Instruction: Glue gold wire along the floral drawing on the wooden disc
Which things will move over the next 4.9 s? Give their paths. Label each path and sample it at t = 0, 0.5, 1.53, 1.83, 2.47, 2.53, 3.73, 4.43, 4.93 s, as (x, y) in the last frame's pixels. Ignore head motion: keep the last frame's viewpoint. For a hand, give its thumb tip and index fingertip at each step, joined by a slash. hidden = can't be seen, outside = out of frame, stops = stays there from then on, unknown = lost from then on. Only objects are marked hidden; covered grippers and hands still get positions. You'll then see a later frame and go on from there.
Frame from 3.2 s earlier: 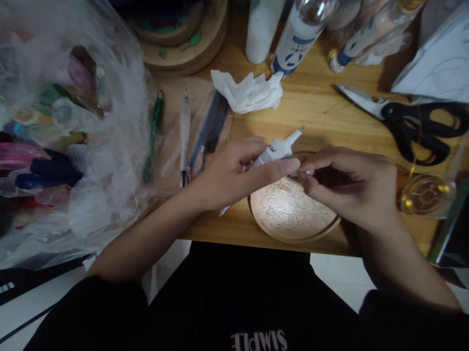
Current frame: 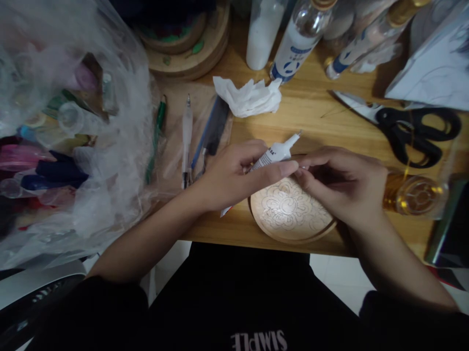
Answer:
B-7000 glue tube: (267, 158) (265, 159) (258, 167) (251, 167) (239, 169) (242, 171) (407, 191) (399, 196) (414, 191)
small white glue cap: (305, 168) (305, 168) (326, 157) (328, 142) (295, 107) (296, 108) (320, 128) stops
left hand: (298, 162)/(263, 182) (296, 164)/(264, 182) (307, 181)/(275, 166) unknown
right hand: (294, 173)/(292, 171) (295, 173)/(295, 171) (378, 168)/(344, 159) (347, 157)/(333, 143) (288, 118)/(295, 111) (291, 124)/(298, 122) outside/(414, 187) (465, 192)/(412, 186) outside/(420, 183)

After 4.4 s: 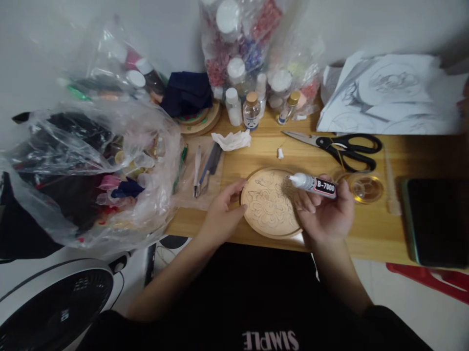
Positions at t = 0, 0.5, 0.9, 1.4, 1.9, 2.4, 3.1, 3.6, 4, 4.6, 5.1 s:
B-7000 glue tube: (318, 186) (323, 182) (333, 148) (296, 155) (293, 157) (296, 158) (293, 159) (293, 160) (295, 160) stops
wooden disc with floral drawing: (273, 202) (276, 204) (267, 194) (262, 199) stops
left hand: (249, 206)/(250, 186) (262, 191)/(257, 176) (255, 174)/(260, 160) (246, 172)/(254, 163) stops
right hand: (345, 178)/(323, 180) (343, 175)/(325, 177) (334, 133)/(330, 147) (291, 139)/(299, 154) (286, 143)/(295, 155) (293, 147)/(298, 155) (287, 147)/(295, 157) (288, 148)/(294, 157) (289, 150)/(296, 156) stops

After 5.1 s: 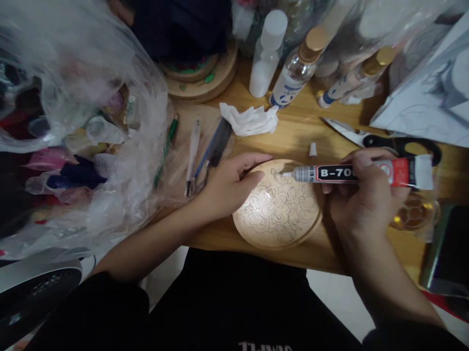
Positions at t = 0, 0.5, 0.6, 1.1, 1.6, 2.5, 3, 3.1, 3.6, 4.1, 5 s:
B-7000 glue tube: (356, 174) (352, 173) (352, 173) (353, 174) (354, 174) (358, 172) (360, 172) (359, 172) (362, 172) (371, 171) (364, 177)
right hand: (353, 156)/(357, 167) (348, 157)/(350, 167) (345, 156)/(350, 166) (348, 158)/(352, 168) (349, 157)/(353, 167) (355, 157)/(360, 165) (358, 152)/(360, 164) (356, 154)/(360, 165) (358, 156)/(364, 162) (370, 154)/(374, 163) (360, 159)/(362, 170)

